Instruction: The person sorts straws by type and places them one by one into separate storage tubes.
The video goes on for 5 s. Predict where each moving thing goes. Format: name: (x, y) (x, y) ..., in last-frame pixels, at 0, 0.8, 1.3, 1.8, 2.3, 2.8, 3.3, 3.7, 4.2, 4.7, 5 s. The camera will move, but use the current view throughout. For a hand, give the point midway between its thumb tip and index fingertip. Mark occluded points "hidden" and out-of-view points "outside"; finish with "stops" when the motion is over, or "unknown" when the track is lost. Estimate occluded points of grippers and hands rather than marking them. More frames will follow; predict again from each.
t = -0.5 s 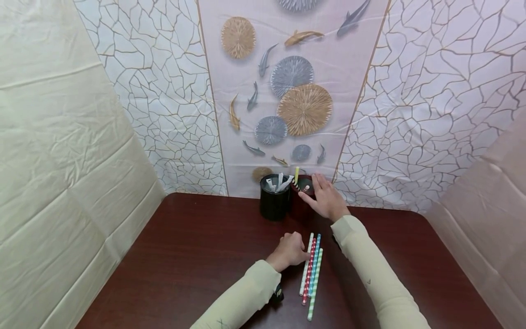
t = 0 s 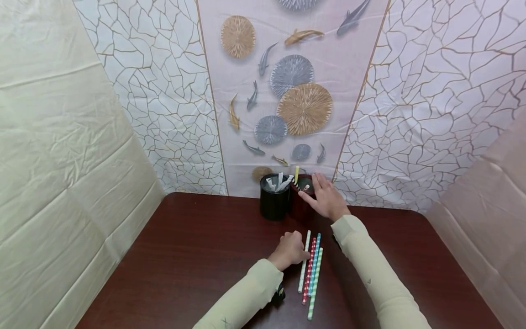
white paper straw: (305, 261) (303, 261) (299, 256) (296, 251) (291, 241) (291, 228) (292, 197) (297, 167) (303, 144) (308, 162) hidden
left hand: (311, 253) (310, 250) (304, 247) (302, 246) (298, 234) (298, 219) (299, 189) (301, 160) (307, 141) (313, 155) (312, 154)

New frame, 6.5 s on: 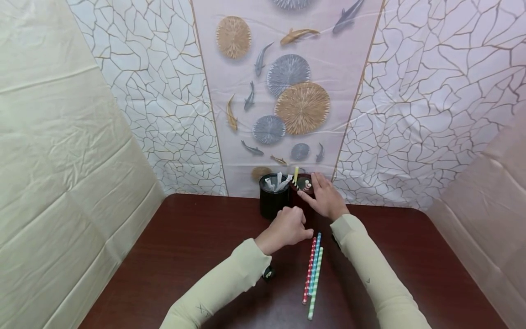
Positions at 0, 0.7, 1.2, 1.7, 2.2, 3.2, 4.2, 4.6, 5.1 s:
red patterned straw: (310, 270) (310, 270) (310, 270) (304, 266) (303, 266) (289, 240) (284, 176) (290, 150) (297, 143)
left hand: (313, 230) (312, 256) (313, 259) (311, 256) (309, 256) (296, 231) (290, 169) (296, 143) (302, 138)

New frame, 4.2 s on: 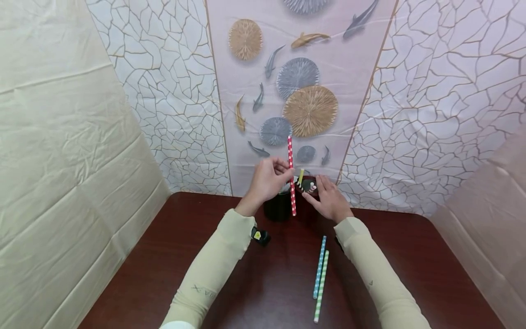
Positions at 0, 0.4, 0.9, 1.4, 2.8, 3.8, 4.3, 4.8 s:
red patterned straw: (292, 177) (298, 151) (305, 145) hidden hidden hidden hidden hidden
left hand: (297, 171) (304, 145) (310, 140) (310, 153) (318, 204) (320, 254) (321, 265) (323, 264)

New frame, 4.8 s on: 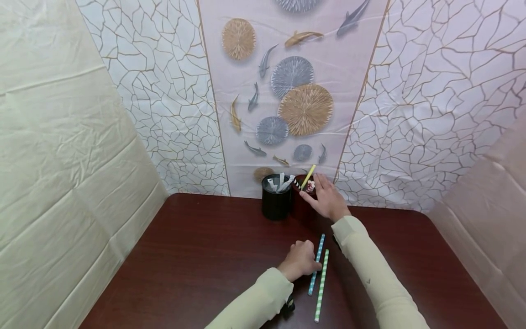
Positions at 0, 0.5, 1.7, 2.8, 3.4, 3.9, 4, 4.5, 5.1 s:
blue patterned straw: (316, 265) (314, 264) (290, 210) (301, 132) (304, 153) hidden hidden hidden hidden
left hand: (321, 262) (318, 260) (296, 209) (307, 138) (309, 152) (307, 161) (306, 161) (312, 178) (320, 224)

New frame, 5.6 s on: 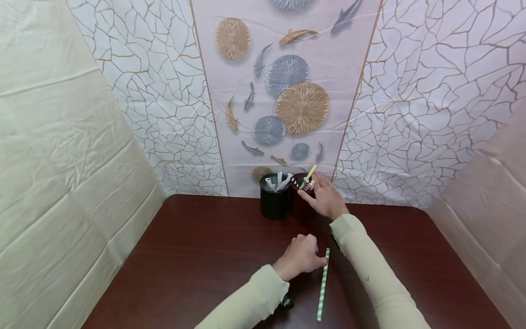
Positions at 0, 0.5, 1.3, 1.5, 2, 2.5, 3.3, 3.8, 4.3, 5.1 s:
green striped straw: (324, 284) (324, 284) (321, 282) (320, 280) (310, 270) (299, 251) (298, 194) (299, 160) (301, 151) hidden
left hand: (326, 257) (330, 269) (327, 265) (326, 265) (317, 257) (304, 235) (304, 181) (304, 149) (307, 143) (309, 160)

